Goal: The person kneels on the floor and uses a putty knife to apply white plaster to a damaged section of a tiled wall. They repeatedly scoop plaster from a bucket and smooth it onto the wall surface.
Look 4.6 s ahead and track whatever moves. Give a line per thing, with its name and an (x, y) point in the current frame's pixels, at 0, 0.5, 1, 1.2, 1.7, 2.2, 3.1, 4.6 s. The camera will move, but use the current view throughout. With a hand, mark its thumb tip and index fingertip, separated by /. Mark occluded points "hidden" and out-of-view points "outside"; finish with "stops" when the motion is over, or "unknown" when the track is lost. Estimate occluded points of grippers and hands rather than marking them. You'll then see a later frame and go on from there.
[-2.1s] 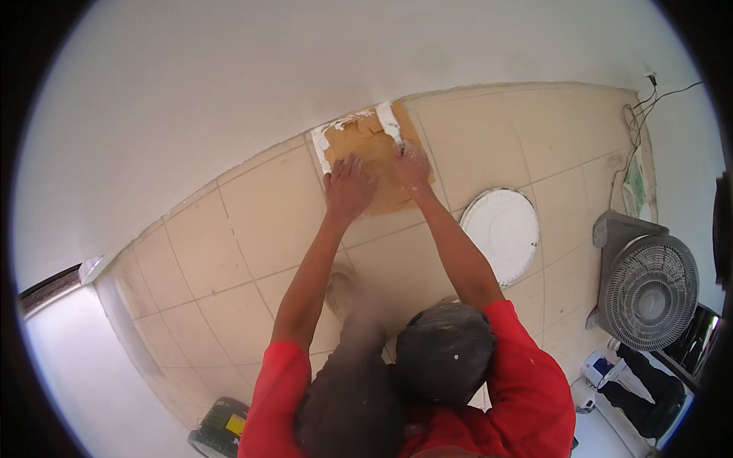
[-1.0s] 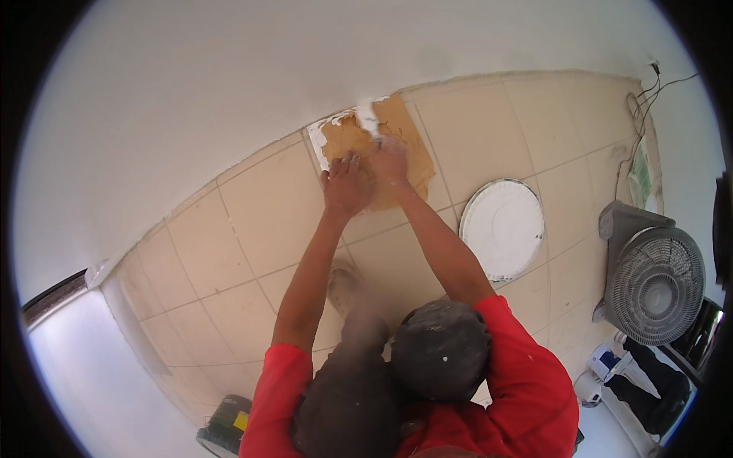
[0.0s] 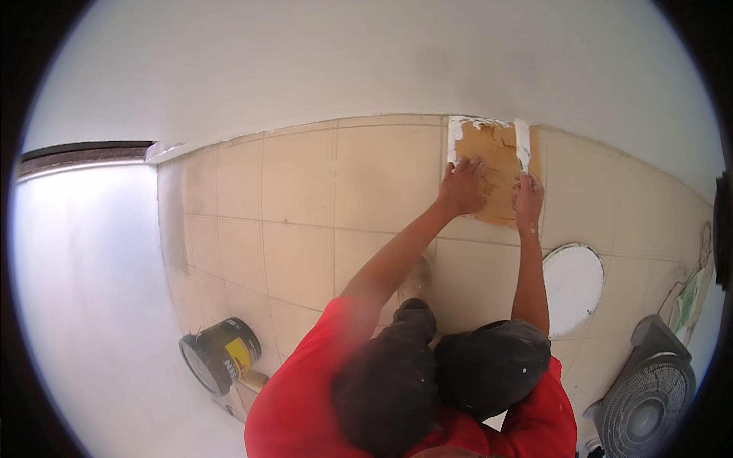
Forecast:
plaster-coated putty knife: (523, 150) (516, 155) (496, 139) (483, 136) (471, 135) (487, 140) (519, 146) (533, 151)
left hand: (483, 196)/(480, 164) (483, 198)/(481, 166) (485, 203)/(483, 168) (486, 204)/(484, 168) (487, 201)/(483, 164) (487, 204)/(483, 169) (483, 206)/(481, 171) (501, 176)/(499, 149)
right hand: (522, 174)/(517, 179) (517, 179)/(517, 186) (495, 159)/(497, 162) (490, 155)/(491, 162) (475, 150)/(478, 156) (485, 155)/(488, 161) (512, 159)/(513, 167) (532, 167)/(531, 175)

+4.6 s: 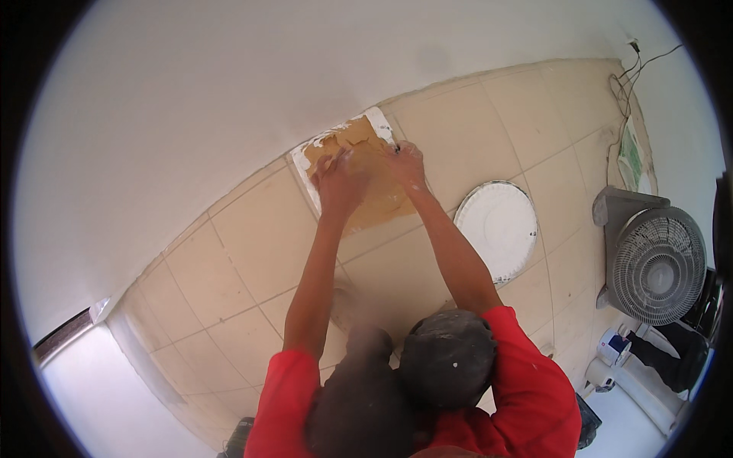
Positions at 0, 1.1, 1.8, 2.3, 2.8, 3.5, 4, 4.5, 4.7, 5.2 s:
plaster-coated putty knife: (384, 129) (385, 125) (411, 127) (532, 191) (587, 242) (575, 288) (534, 236) (525, 236) (538, 237) (586, 236)
brown cardboard sheet: (359, 171) (352, 173) (352, 173) (363, 174) (358, 174) (376, 167) (376, 181) stops
bucket of white plaster: (495, 232) (495, 232) (495, 232) (495, 232) (495, 232) (495, 232) (495, 232) (455, 259) (472, 256) (512, 245)
left hand: (363, 174)/(348, 151) (344, 221)/(329, 198) (329, 228)/(314, 209) (331, 195)/(322, 180) (404, 156)/(404, 151) (433, 152)/(438, 146) (368, 241)/(366, 241) (380, 238)/(378, 238) (406, 233)/(402, 228) (457, 232)/(452, 225)
right hand: (390, 145)/(395, 151) (383, 142)/(388, 146) (425, 151)/(425, 158) (523, 214)/(520, 227) (562, 253)/(560, 266) (552, 300)/(548, 310) (517, 255)/(516, 258) (507, 254)/(504, 258) (521, 252)/(518, 256) (562, 240)/(561, 243)

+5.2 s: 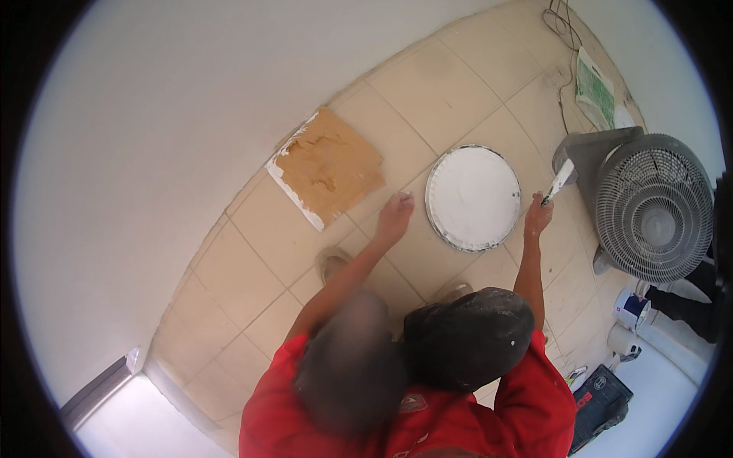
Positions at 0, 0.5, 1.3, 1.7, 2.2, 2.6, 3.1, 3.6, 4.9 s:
plaster-coated putty knife: (559, 181) (407, 119) (401, 125) (405, 124) (453, 118) (513, 166) (490, 164) (495, 191) (502, 232)
left hand: (405, 199)/(403, 196) (303, 204)/(301, 205) (344, 159)/(335, 144) (347, 161)/(337, 147) (337, 150)/(327, 135) (372, 184)/(367, 153) (374, 181)/(365, 152) (336, 221)/(323, 199) (341, 242)/(338, 225)
right hand: (533, 191)/(535, 195) (388, 148)/(398, 151) (383, 157)/(395, 157) (385, 156)/(395, 157) (452, 149)/(454, 156) (515, 193)/(517, 192) (494, 191)/(496, 189) (511, 197)/(516, 194) (515, 243)/(523, 244)

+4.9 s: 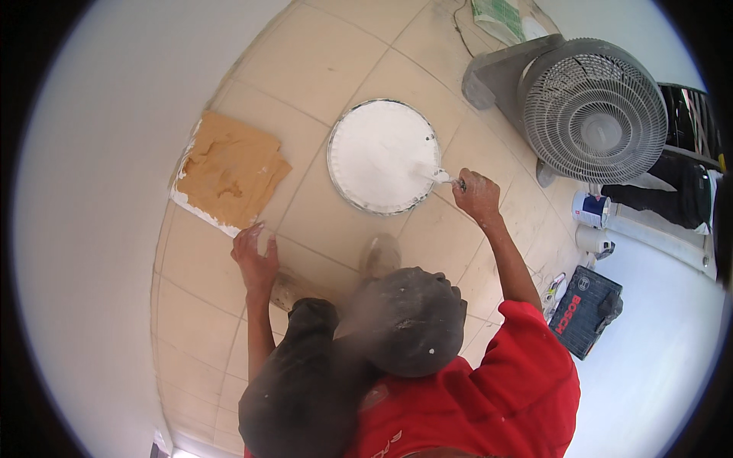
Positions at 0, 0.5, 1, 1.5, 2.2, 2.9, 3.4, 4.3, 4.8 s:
plaster-coated putty knife: (438, 175) (431, 188) (322, 156) (206, 179) (192, 190) (201, 181) (197, 182) (207, 162) (192, 190)
left hand: (271, 239)/(262, 224) (269, 242)/(258, 227) (235, 252)/(221, 242) (225, 240)/(212, 233) (229, 262)/(216, 255) (239, 278)/(225, 272) (259, 277)/(241, 271) (215, 188)/(195, 184) (212, 249)/(192, 244)
right hand: (454, 183)/(463, 182) (449, 198)/(454, 196) (345, 180)/(342, 182) (224, 189)/(232, 189) (210, 190)/(218, 188) (213, 194)/(220, 196) (210, 189)/(216, 192) (223, 171)/(230, 173) (207, 193)/(212, 192)

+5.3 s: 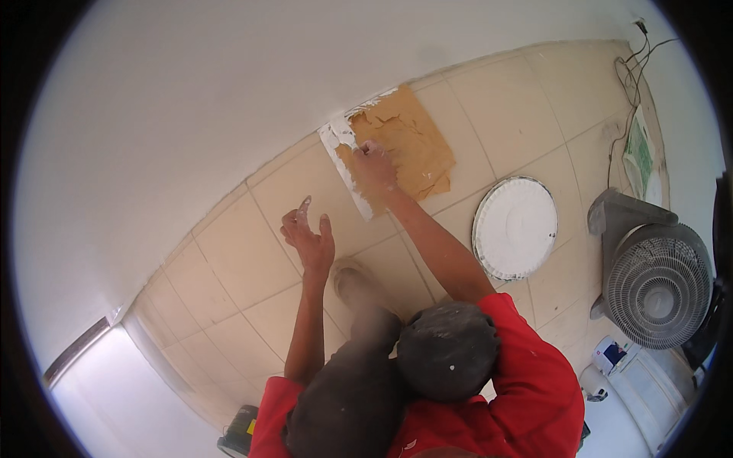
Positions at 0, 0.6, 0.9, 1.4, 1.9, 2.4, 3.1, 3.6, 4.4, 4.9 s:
plaster-coated putty knife: (345, 135) (349, 137) (420, 102) (411, 109) (418, 102) (400, 109) (394, 111) (393, 110) (361, 128) (332, 142)
left hand: (323, 220)/(308, 200) (355, 269)/(346, 254) (357, 269)/(347, 254) (356, 267)/(346, 252) (357, 269)/(347, 253) (357, 269)/(345, 254) (357, 267)/(347, 251) (356, 267)/(346, 251) (355, 273)/(344, 258) (355, 268)/(345, 252)
right hand: (365, 143)/(370, 148) (365, 147)/(370, 149) (417, 122)/(416, 128) (412, 131)/(412, 137) (419, 120)/(420, 125) (396, 128)/(398, 134) (403, 134)/(403, 139) (404, 132)/(406, 136) (369, 142)/(374, 148) (342, 157)/(348, 157)

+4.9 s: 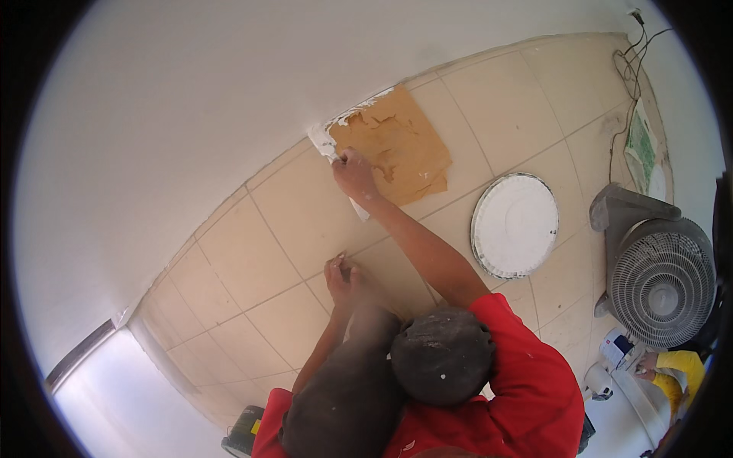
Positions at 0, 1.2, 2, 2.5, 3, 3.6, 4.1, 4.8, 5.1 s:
plaster-coated putty knife: (326, 145) (479, 127) (509, 121) (529, 114) (530, 110) (555, 125) (554, 212) (541, 215) (549, 227)
brown cardboard sheet: (385, 150) (383, 150) (419, 140) (439, 125) (437, 124) (413, 121) stops
left hand: (354, 269)/(343, 253) (357, 202)/(342, 189) (342, 230)/(331, 218) (340, 237)/(329, 225) (341, 238)/(331, 225) (343, 237)/(333, 224) (343, 249)/(335, 240) (391, 228)/(385, 218) (386, 228)/(380, 218)
right hand: (336, 160)/(342, 160) (463, 156)/(468, 157) (489, 150)/(493, 150) (505, 138)/(507, 141) (505, 134)/(510, 134) (536, 144)/(545, 154) (570, 234)/(572, 230) (557, 227)/(556, 226) (562, 234)/(565, 233)

